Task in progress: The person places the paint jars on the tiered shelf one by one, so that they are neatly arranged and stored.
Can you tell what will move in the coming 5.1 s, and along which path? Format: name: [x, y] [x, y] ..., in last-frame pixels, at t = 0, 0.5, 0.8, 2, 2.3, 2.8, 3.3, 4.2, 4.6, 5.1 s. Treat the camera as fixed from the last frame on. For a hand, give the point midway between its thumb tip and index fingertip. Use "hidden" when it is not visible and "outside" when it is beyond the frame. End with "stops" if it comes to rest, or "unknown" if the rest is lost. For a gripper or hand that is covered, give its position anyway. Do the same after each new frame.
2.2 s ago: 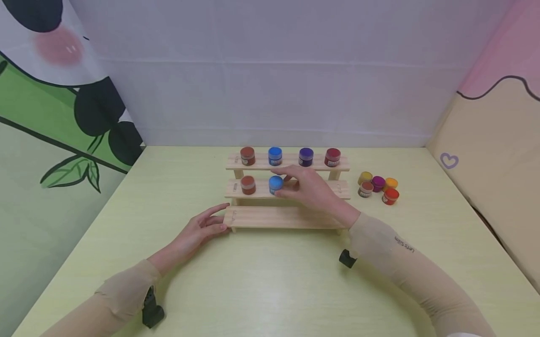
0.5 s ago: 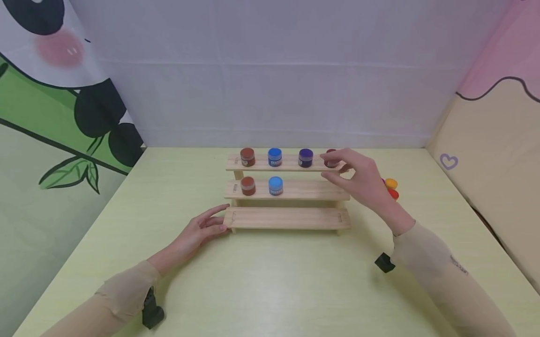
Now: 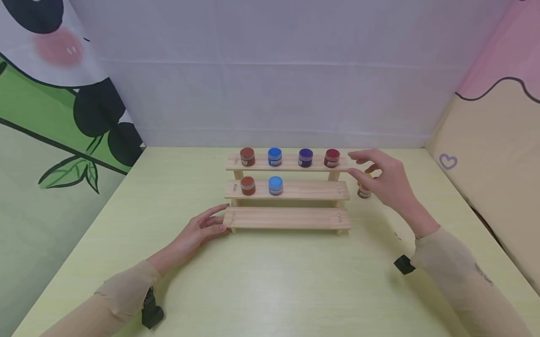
bright red paint jar: [390, 197] [390, 197] [390, 197] [390, 197] [390, 197] [390, 197] [390, 197] [392, 186] [389, 175] [379, 162]
right hand: [342, 166] [361, 173] [372, 176] [380, 192] [381, 194] [380, 196] [379, 195] [383, 183] [380, 174] [370, 162]

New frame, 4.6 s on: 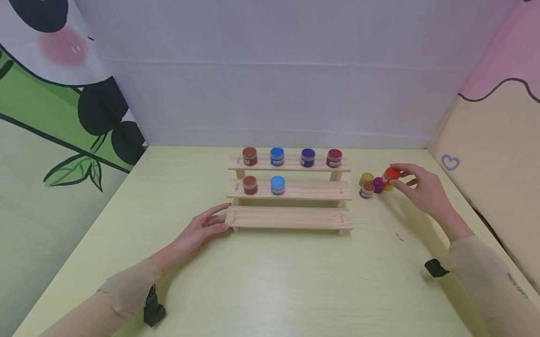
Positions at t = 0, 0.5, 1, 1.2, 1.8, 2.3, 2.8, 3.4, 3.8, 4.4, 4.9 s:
bright red paint jar: [391, 176] [381, 163] [360, 165] [350, 168] [320, 179] [310, 183] stops
right hand: [382, 174] [372, 162] [352, 164] [343, 167] [313, 178] [303, 181] stops

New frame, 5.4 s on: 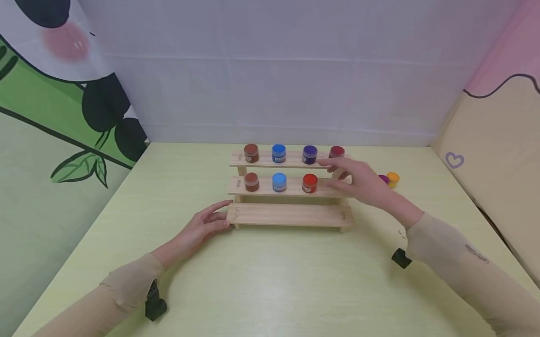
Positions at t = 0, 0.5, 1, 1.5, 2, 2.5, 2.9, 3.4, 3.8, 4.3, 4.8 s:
brown paint jar: [369, 188] [369, 188] [369, 188] [369, 188] [369, 188] [367, 188] [367, 188] [368, 188] [368, 186] [369, 176] [369, 168]
right hand: [315, 175] [340, 156] [354, 158] [358, 168] [361, 176] [362, 182] [359, 187] [359, 187] [359, 182] [360, 173] [361, 166]

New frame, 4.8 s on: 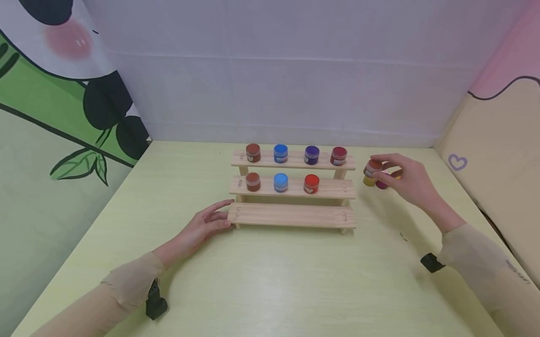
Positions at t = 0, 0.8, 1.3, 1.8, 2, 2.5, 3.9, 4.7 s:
brown paint jar: [372, 168] [363, 168] [353, 174] [343, 183] [341, 184] stops
right hand: [363, 167] [355, 166] [345, 173] [336, 180] [333, 182] [329, 184] [331, 185] [350, 164]

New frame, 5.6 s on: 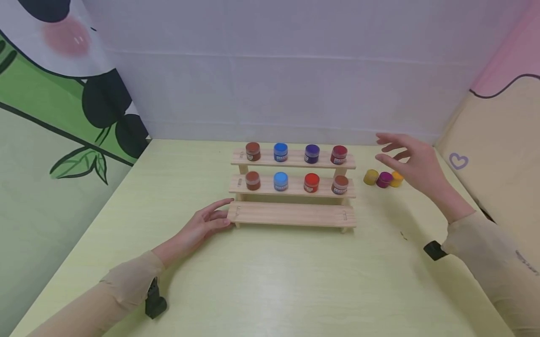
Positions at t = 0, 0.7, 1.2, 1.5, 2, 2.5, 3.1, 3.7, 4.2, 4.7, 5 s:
mustard yellow paint jar: [371, 177] [371, 177] [371, 177] [371, 177] [371, 177] [371, 176] [370, 176] [372, 171] [376, 160] [374, 149] [368, 143]
right hand: [369, 146] [370, 152] [365, 164] [363, 167] [363, 171] [361, 174] [362, 174] [364, 169] [367, 160] [366, 147] [361, 141]

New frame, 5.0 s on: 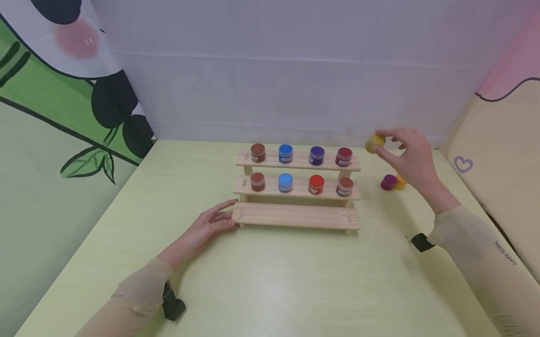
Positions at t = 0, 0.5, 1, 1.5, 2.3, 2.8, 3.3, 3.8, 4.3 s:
mustard yellow paint jar: [375, 143] [342, 149] [300, 168] [276, 188] [259, 209] [257, 212] stops
right hand: [366, 142] [334, 147] [292, 167] [268, 187] [250, 208] [246, 211] [246, 210] [246, 211] [259, 198]

